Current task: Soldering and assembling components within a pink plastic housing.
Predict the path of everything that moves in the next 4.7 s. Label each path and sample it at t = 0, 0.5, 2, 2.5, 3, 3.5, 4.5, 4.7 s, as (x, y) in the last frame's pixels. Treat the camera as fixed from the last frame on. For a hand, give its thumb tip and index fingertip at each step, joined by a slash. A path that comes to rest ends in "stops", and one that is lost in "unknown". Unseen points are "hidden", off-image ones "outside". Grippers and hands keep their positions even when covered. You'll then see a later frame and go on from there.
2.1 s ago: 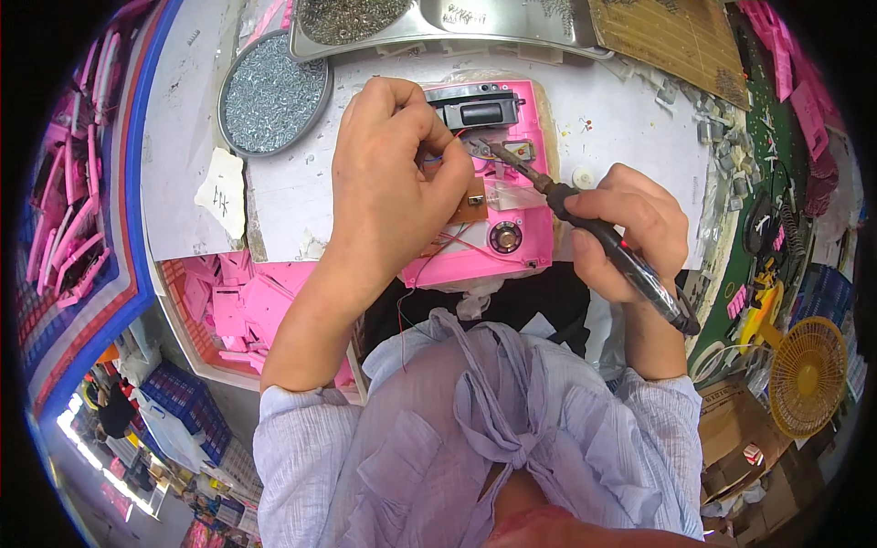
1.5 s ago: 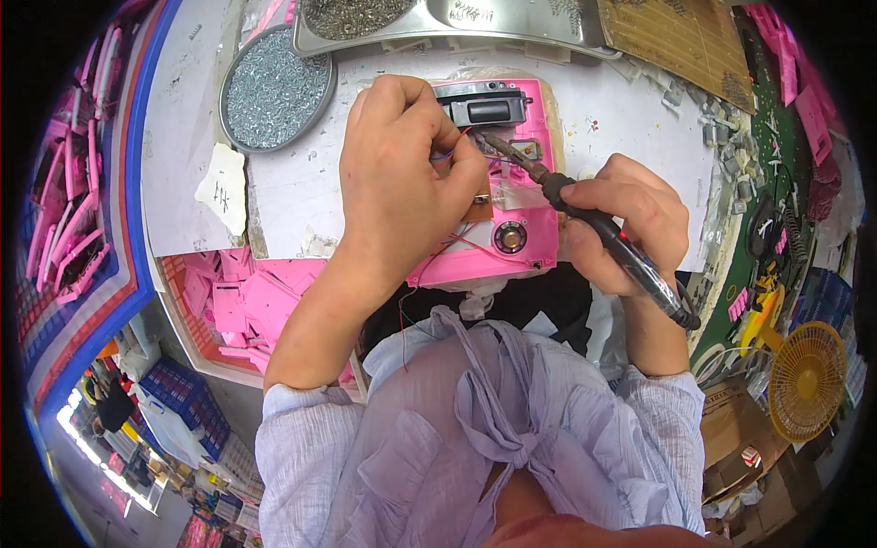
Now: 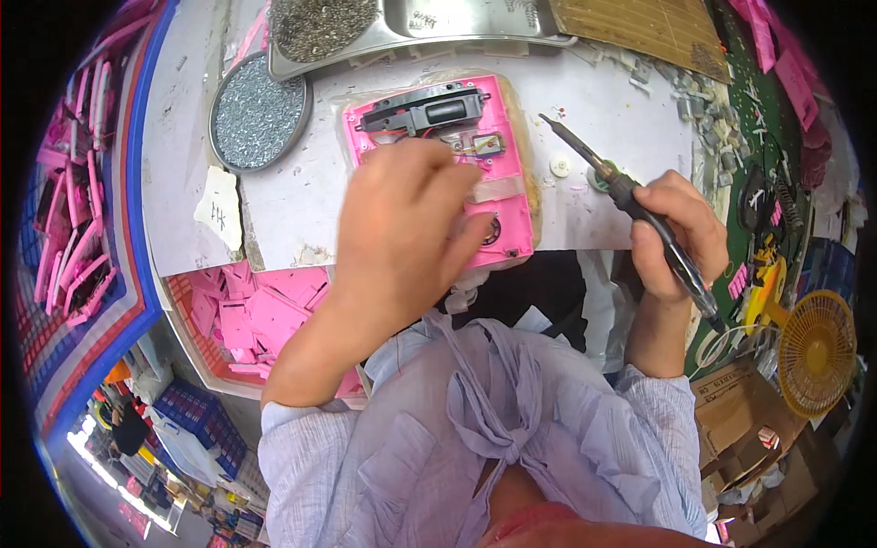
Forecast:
black-handled soldering iron: (636, 208) (590, 159) (598, 240) (630, 243) (631, 237) (608, 252) (620, 246) (627, 252)
left hand: (470, 205)/(464, 174) (470, 192)/(469, 177) (460, 216)/(469, 200) (459, 218)/(467, 202) (460, 210)/(473, 197) (463, 221)/(473, 206) (466, 219)/(466, 209) (469, 215)/(467, 207)
right hand: (626, 219)/(642, 184) (572, 201)/(585, 148) (578, 246)/(573, 225) (621, 245)/(620, 223) (625, 242)/(624, 220) (590, 256)/(589, 239) (594, 228)/(595, 224) (608, 240)/(608, 231)

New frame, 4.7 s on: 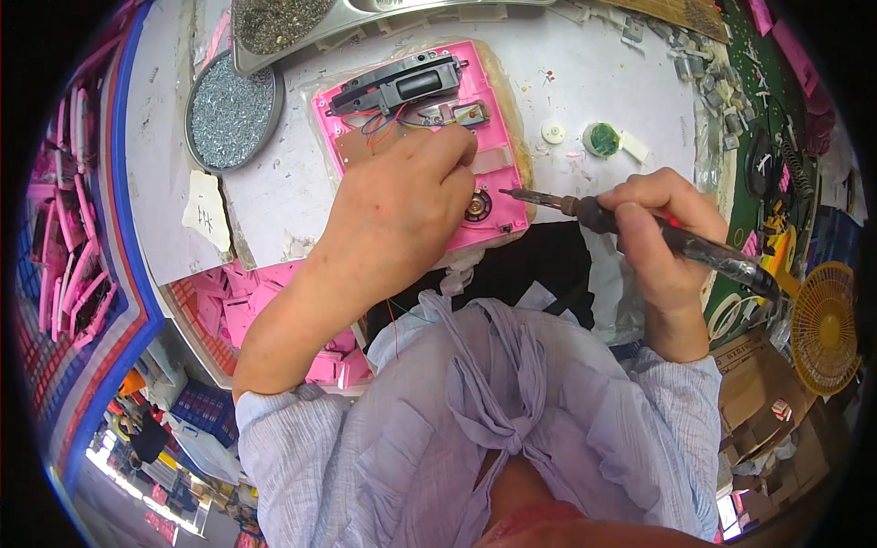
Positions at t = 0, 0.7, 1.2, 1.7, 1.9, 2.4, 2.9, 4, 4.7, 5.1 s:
black-handled soldering iron: (630, 223) (600, 230) (584, 254) (603, 271) (615, 270) (632, 258) (747, 252) hidden hidden hidden
pink housing base with electronics: (426, 148) (426, 148) (426, 148) (426, 148) (426, 148) (426, 148) (426, 148) (426, 148) (430, 160) (416, 174)
left hand: (456, 193)/(452, 184) (450, 194)/(453, 182) (458, 190)/(458, 176) (458, 192)/(460, 173) (459, 192)/(461, 171) (443, 200)/(447, 182) (416, 201)/(435, 178) (392, 189)/(398, 169) (443, 152)/(459, 119) (446, 141)/(459, 116)
right hand: (609, 210)/(608, 201) (562, 223)/(572, 210) (557, 243)/(561, 225) (570, 269)/(593, 243) (583, 269)/(609, 241) (602, 254)/(626, 225) (765, 255)/(761, 242) (531, 131)/(541, 120) (494, 112)/(511, 106) (498, 108)/(517, 105)

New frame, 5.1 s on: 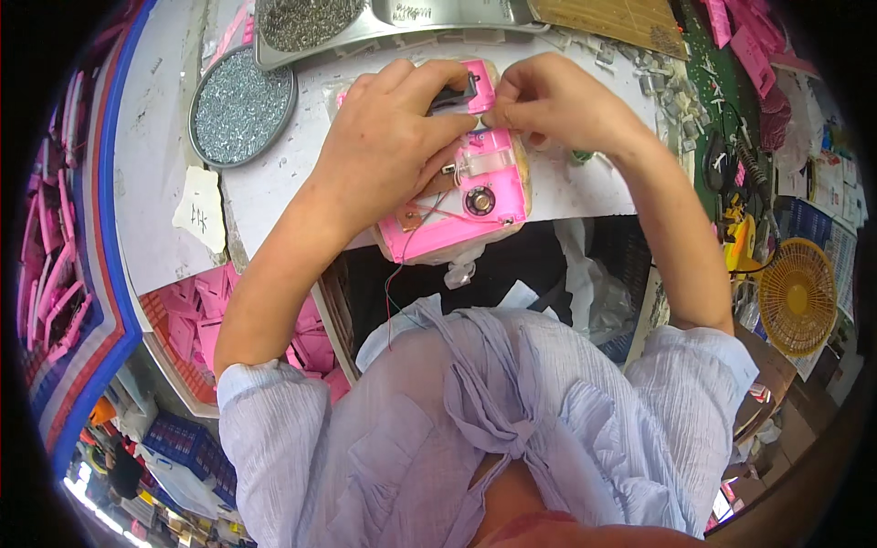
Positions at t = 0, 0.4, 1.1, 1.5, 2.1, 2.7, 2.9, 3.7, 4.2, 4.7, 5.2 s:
pink housing base with electronics: (441, 164) (465, 244) (465, 244) (465, 244) (465, 244) (465, 244) (465, 244) hidden hidden hidden hidden
pink plastic back cover: hidden hidden (738, 42) (534, 93) (444, 149) (442, 140) (444, 148) (432, 157) stops
left hand: (452, 145)/(465, 123) (441, 136)/(450, 116) (456, 107)/(459, 77) (463, 147)/(442, 66) (404, 187)/(342, 114) (396, 173)/(341, 108) (399, 180)/(348, 121) (395, 223)/(360, 161) (417, 281)/(365, 172) (276, 169)/(264, 141) (245, 131)/(239, 133)
right hand: (494, 119)/(508, 117) (577, 32)/(583, 33) (745, 45)/(754, 43) (623, 161)/(623, 105) (503, 180)/(506, 129) (511, 186)/(520, 127) (504, 180)/(503, 127) (510, 192)/(478, 144) (514, 204)/(479, 148) (521, 190)/(502, 156) (250, 91)/(255, 80)

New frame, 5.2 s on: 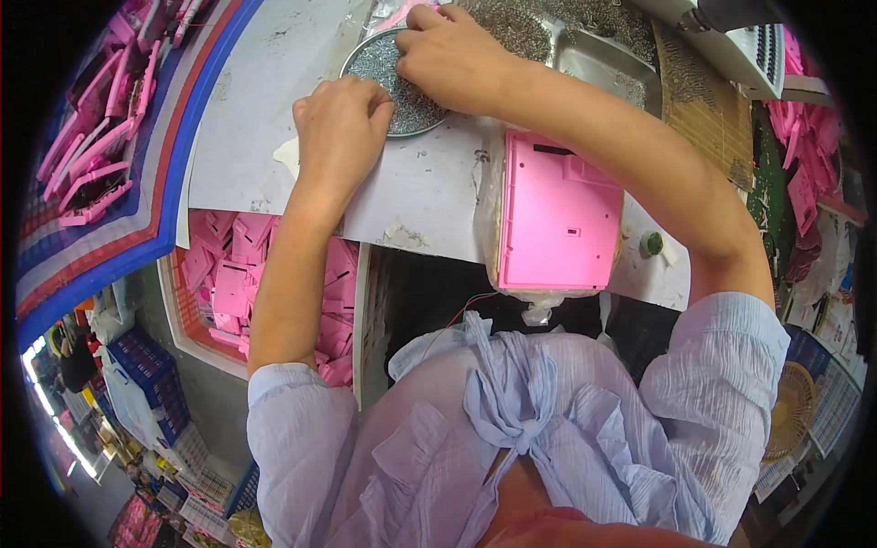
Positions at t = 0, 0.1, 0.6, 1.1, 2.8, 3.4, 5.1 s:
left hand: (387, 104)/(380, 103) (381, 99)/(376, 100) (478, 154)/(471, 150) (506, 162)/(502, 157) (420, 106)/(413, 106) (582, 266)/(575, 259) (566, 268)/(570, 280)
right hand: (413, 71)/(417, 63) (406, 65)/(413, 59) (616, 148)/(618, 143) (609, 146)/(613, 138) (721, 73)/(747, 36) (595, 270)/(601, 252) unknown

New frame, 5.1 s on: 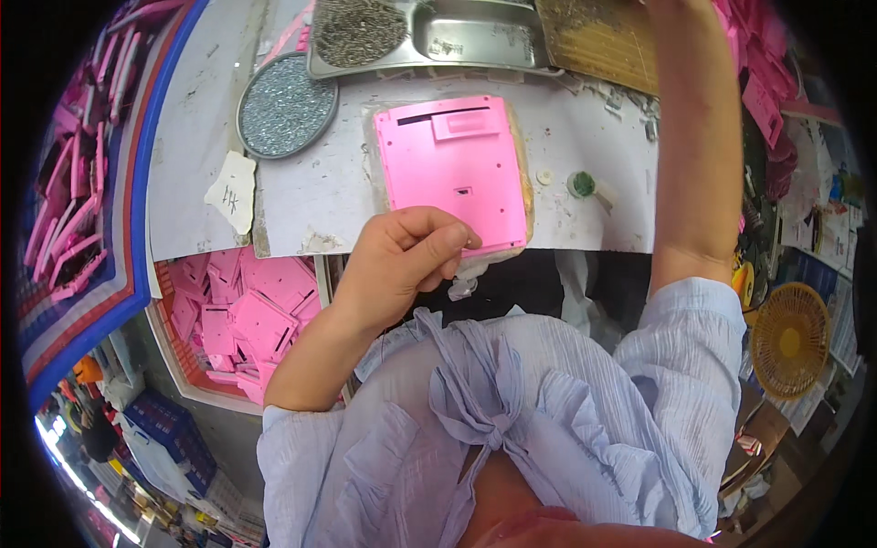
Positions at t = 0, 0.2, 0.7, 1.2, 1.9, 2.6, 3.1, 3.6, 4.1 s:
grey electric screwdriver: hidden (489, 17) (697, 253) (708, 258) (655, 316) (647, 171) (627, 36) (629, 79) (480, 93)
left hand: (455, 233)/(468, 245) (441, 214)/(460, 230) (450, 206)/(474, 227) (399, 207)/(410, 187) (465, 220)/(446, 214) (468, 225)/(456, 211) (471, 230)/(452, 224) (466, 222)/(452, 208) (429, 215)/(411, 195)

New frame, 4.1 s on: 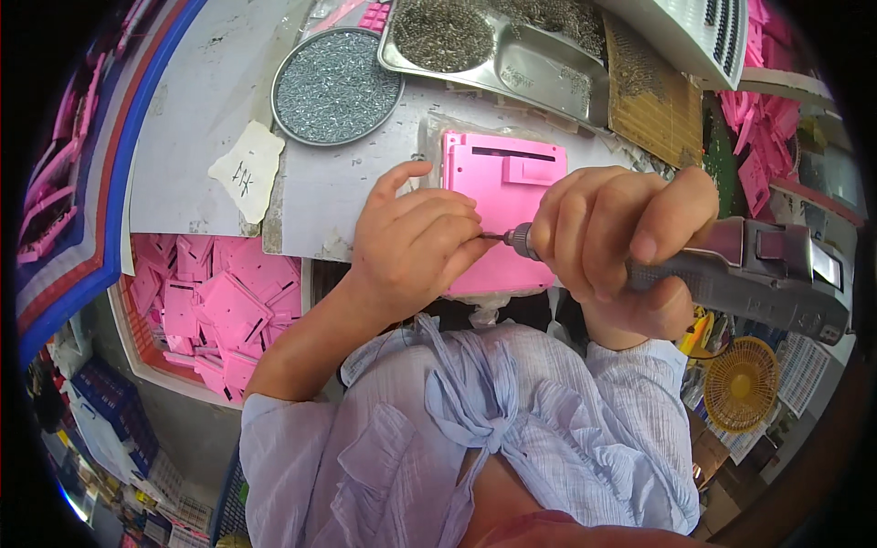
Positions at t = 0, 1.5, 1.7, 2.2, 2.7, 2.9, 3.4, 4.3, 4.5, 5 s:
grey electric screwdriver: (706, 270) (688, 244) (694, 302) (683, 354) (669, 358) (646, 363) (602, 287) (617, 367) (605, 361) (696, 318)
left hand: (482, 247)/(475, 227) (421, 185)/(413, 176) (452, 232)/(440, 224) (462, 264)/(448, 256) (449, 269)/(448, 258) (452, 280)/(448, 271) (402, 244)/(382, 261) (444, 264)/(479, 240) (445, 260)/(479, 241) (450, 259)/(483, 237)
right hand: (679, 316)/(649, 236) (660, 247)/(616, 153) (672, 336)/(640, 229) (662, 406)/(639, 317) (642, 424)/(623, 326) (586, 401)/(581, 305) (434, 289)/(468, 260) (526, 378)/(527, 308) (478, 368)/(498, 316) (593, 316)/(593, 265)

